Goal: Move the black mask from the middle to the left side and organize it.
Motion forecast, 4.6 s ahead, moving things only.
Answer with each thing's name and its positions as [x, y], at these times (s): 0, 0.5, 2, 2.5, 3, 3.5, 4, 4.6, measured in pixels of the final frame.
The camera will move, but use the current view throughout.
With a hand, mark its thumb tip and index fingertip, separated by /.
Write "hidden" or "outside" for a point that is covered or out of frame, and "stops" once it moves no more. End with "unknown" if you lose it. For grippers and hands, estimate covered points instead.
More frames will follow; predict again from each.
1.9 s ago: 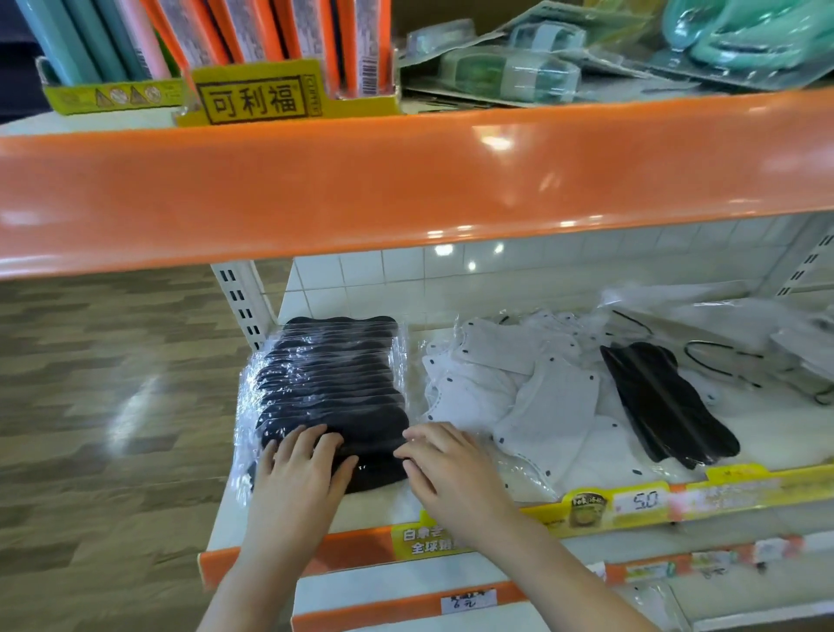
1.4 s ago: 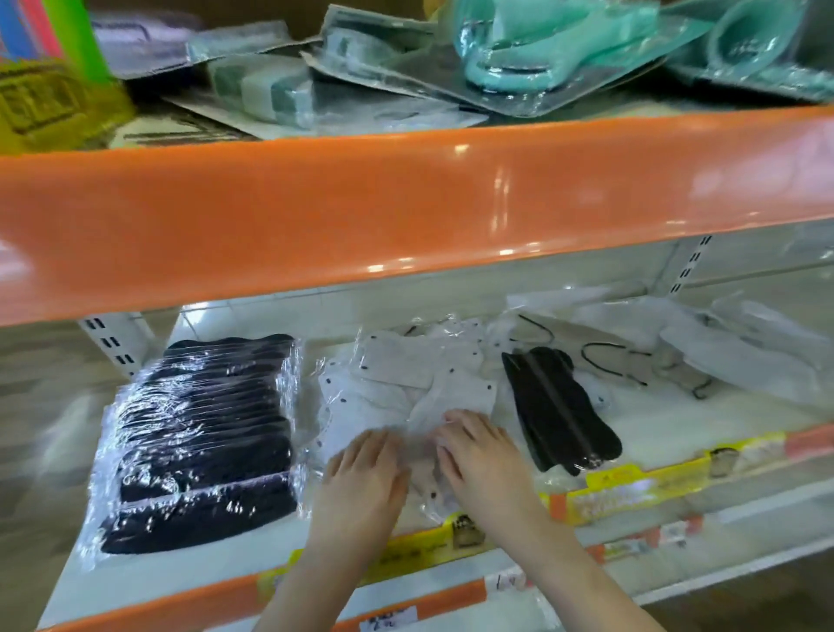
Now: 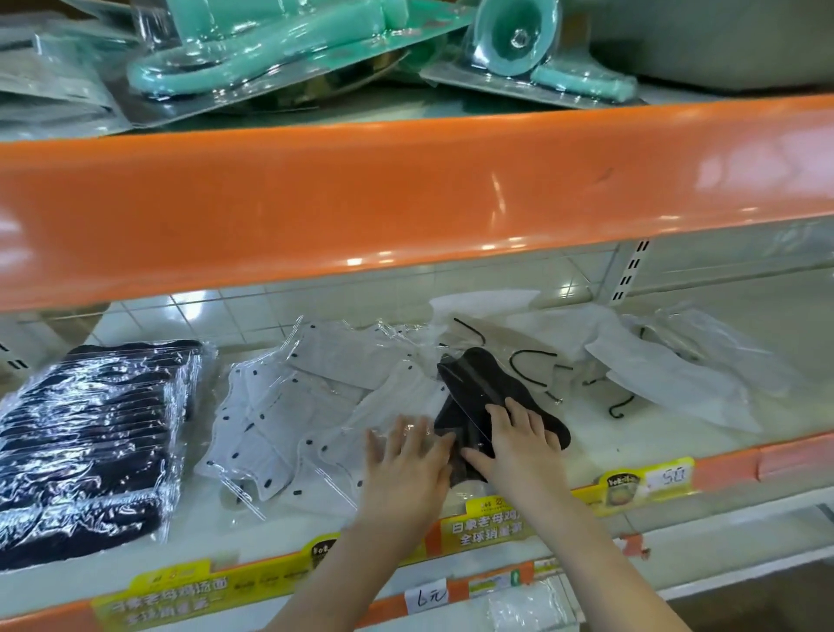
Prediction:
wrapped black mask: [476, 407] [470, 418] [360, 417] [287, 430] [187, 433] [15, 505] [36, 547] [28, 537]
wrapped black mask: [506, 394] [505, 400] [402, 410] [322, 451] stops
wrapped white mask: [391, 410] [352, 415] [504, 404] stops
left hand: [439, 473]/[445, 459] [400, 454]/[405, 450] [332, 461]/[349, 446] [273, 457]/[277, 432] [146, 439]/[162, 429] outside [14, 583]/[28, 546] [31, 560]/[18, 547]
right hand: [462, 438]/[488, 393] [443, 442]/[488, 397] [379, 446]/[386, 430] [324, 440]/[311, 434] [262, 445]/[249, 430] [129, 499]/[101, 477] [99, 557]/[112, 507] [74, 547]/[99, 519]

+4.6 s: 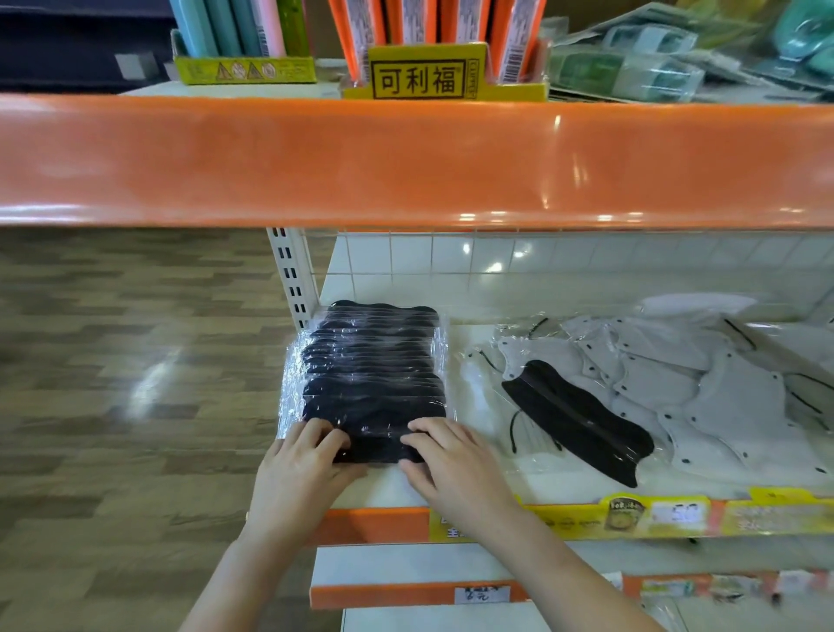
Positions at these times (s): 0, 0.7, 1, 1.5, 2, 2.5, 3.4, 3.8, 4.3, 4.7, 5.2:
wrapped black mask: [579, 421] [579, 421] [570, 409] [560, 413] [563, 393] [465, 393] [372, 454] [381, 456] [340, 466] [340, 466] hidden
wrapped white mask: [740, 410] [740, 410] [740, 410] [740, 410] [740, 410] [740, 410] [740, 410] [740, 410] [740, 410] [760, 395] [824, 388]
left hand: [362, 467]/[339, 455] [467, 447]/[463, 453] [530, 440]/[531, 435] [550, 446]/[546, 440] [545, 399]/[546, 396] [438, 372]/[439, 365] [353, 478]/[339, 470] [354, 444]/[350, 432] [528, 444]/[524, 435] [649, 448]/[658, 430] [732, 420]/[691, 388]
right hand: [404, 461]/[403, 444] [521, 450]/[510, 426] [554, 472]/[576, 425] [562, 468]/[574, 441] [607, 407]/[612, 409] [519, 417]/[504, 382] [409, 471]/[410, 446] [425, 456]/[418, 434] [600, 449]/[590, 437] [692, 433]/[708, 400] [780, 431]/[770, 404]

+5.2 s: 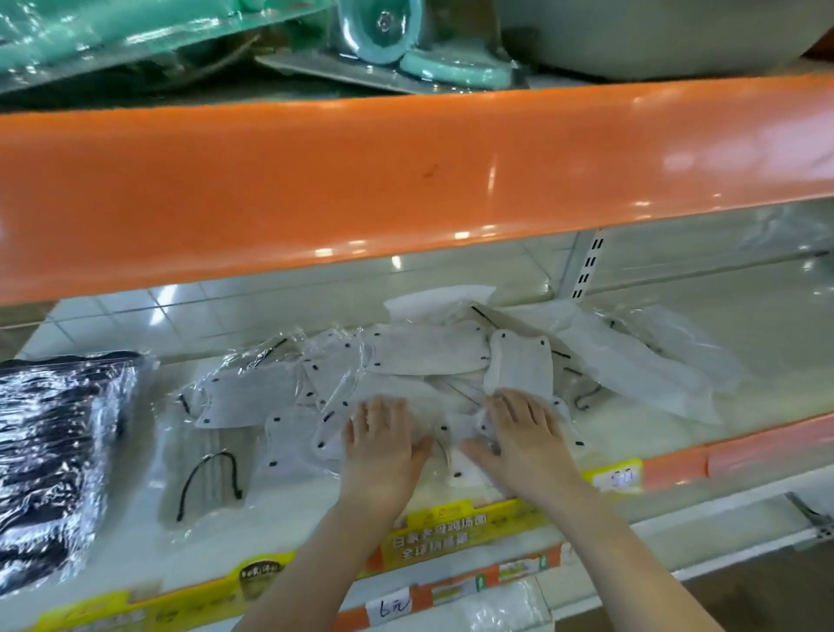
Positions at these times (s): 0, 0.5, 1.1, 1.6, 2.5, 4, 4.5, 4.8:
wrapped black mask: hidden hidden hidden hidden [455, 404] [376, 426] [282, 444] [172, 468]
wrapped white mask: [521, 378] [587, 372] [615, 376] stops
left hand: [426, 430]/[402, 399] [431, 420]/[391, 398] [467, 399]/[460, 367] [461, 391]/[461, 367] [458, 370]/[459, 357] [331, 463]/[339, 452] [182, 466]/[204, 438] [3, 505]/[41, 473]
right hand: [461, 436]/[484, 400] [536, 400]/[555, 383] [496, 405]/[522, 376] [502, 381]/[504, 369] [494, 380]/[486, 367] [434, 458]/[417, 439] [313, 469]/[290, 450] [186, 492]/[146, 471]

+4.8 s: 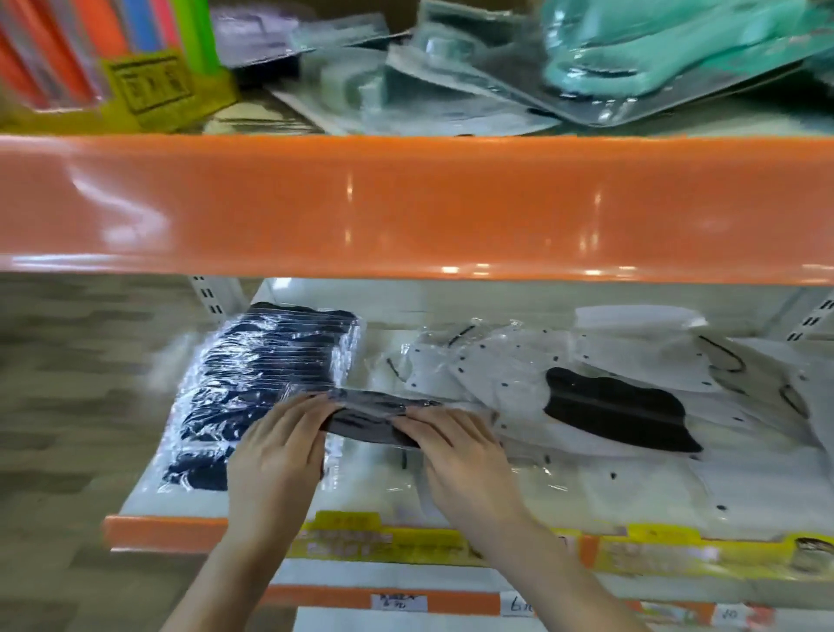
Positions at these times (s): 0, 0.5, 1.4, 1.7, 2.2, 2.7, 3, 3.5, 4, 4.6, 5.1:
wrapped black mask: [367, 420] [247, 458] [242, 460] [254, 465] [268, 474] [268, 474] [268, 474] [268, 474] [268, 474] [268, 474] hidden
wrapped black mask: [620, 410] [620, 410] [620, 410] [620, 410] [620, 410] [611, 408] [612, 409] [604, 425] [562, 422] [335, 413] [251, 470]
left hand: [313, 419]/[325, 401] [184, 458]/[208, 437] [219, 480]/[192, 478] [232, 454]/[233, 454] [416, 445]/[424, 443] [550, 468]/[564, 435] [572, 448]/[560, 429] [579, 462]/[577, 440] [516, 405]/[516, 407] [275, 411]/[285, 402] [189, 494]/[206, 480]
right hand: [435, 446]/[402, 419] [310, 487]/[284, 462] [269, 467]/[283, 465] [278, 465]/[277, 459] [457, 448]/[454, 430] [573, 490]/[598, 440] [584, 478]/[602, 444] [608, 453]/[604, 450] [625, 448]/[605, 437] [406, 441]/[381, 418] [324, 487]/[292, 467]

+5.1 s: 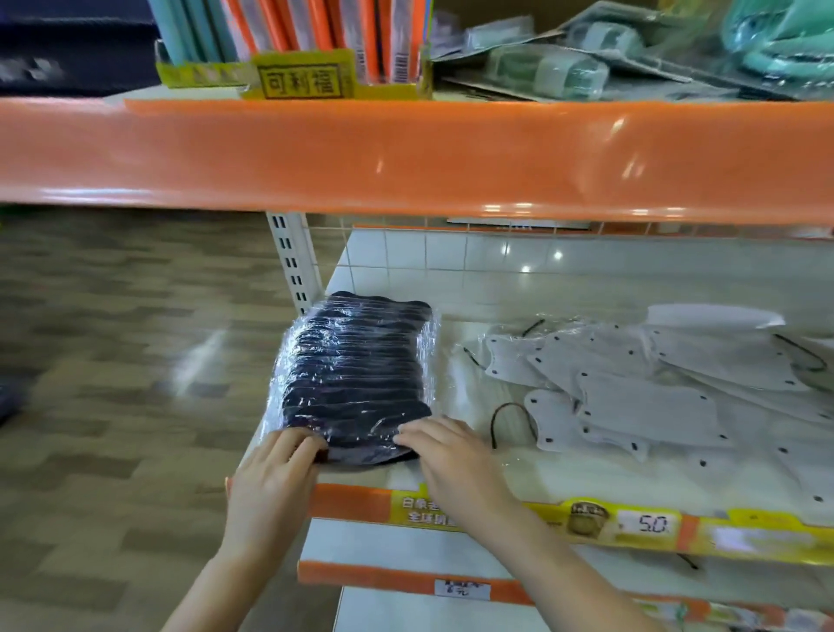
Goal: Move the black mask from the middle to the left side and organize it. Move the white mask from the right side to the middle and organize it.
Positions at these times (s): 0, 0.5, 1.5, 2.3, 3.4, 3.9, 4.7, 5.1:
wrapped white mask: [652, 410] [652, 410] [659, 408] [690, 388] [767, 419] stops
wrapped white mask: hidden hidden hidden hidden [614, 347] [609, 353] [564, 363] [583, 354]
left hand: [308, 459]/[318, 448] [285, 473]/[312, 448] [513, 404]/[527, 378] [578, 361]/[563, 355] [588, 372]/[577, 370] [571, 363]/[570, 341] [542, 351]/[536, 340] [568, 347]/[564, 336]
right hand: [428, 460]/[398, 440] [388, 456]/[385, 445] [557, 401]/[577, 363] [642, 365]/[668, 395] [599, 373]/[609, 344] [605, 384]/[604, 375] [575, 371]/[576, 355] [582, 374]/[585, 363]

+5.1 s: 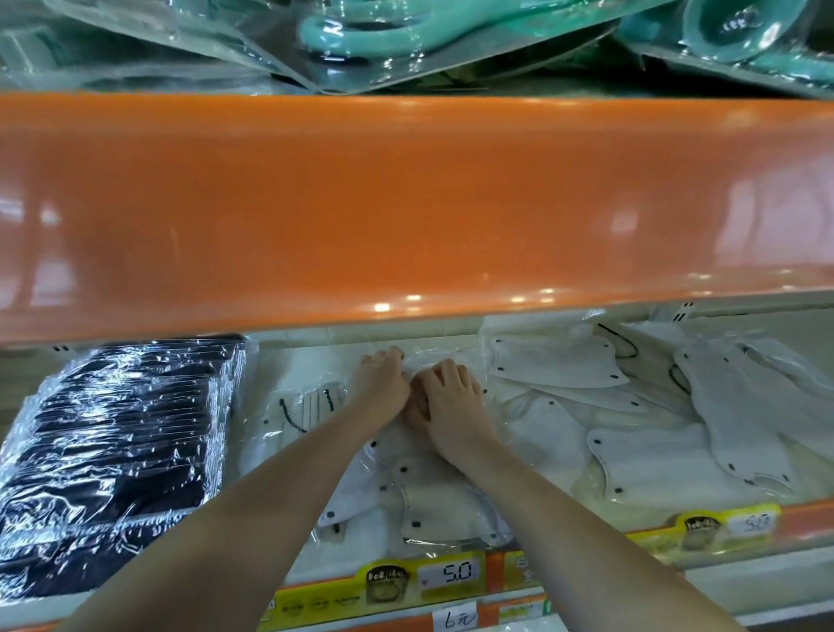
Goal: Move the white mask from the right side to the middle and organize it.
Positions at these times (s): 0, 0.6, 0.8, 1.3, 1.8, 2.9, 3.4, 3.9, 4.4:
wrapped white mask: [730, 414] [730, 414] [730, 414] [730, 414] [730, 414] [730, 414] [756, 405] [733, 387] [736, 331]
wrapped white mask: [417, 371] [425, 364] [418, 360] [448, 358] [485, 392] [499, 392] [484, 411] stops
left hand: [398, 367]/[399, 354] [412, 362]/[420, 374] [392, 330]/[395, 345] [436, 303]/[444, 303] [478, 462]/[480, 446] [488, 403]/[496, 370] [608, 410]/[613, 385] [619, 401]/[584, 356] [613, 359]/[586, 334]
right hand: [411, 397]/[416, 383] [413, 385]/[426, 379] [433, 388]/[437, 367] [467, 397]/[471, 369] [489, 445]/[491, 416] [540, 415]/[524, 403] [660, 403]/[686, 371] [677, 376]/[677, 352] [715, 358]/[733, 378]

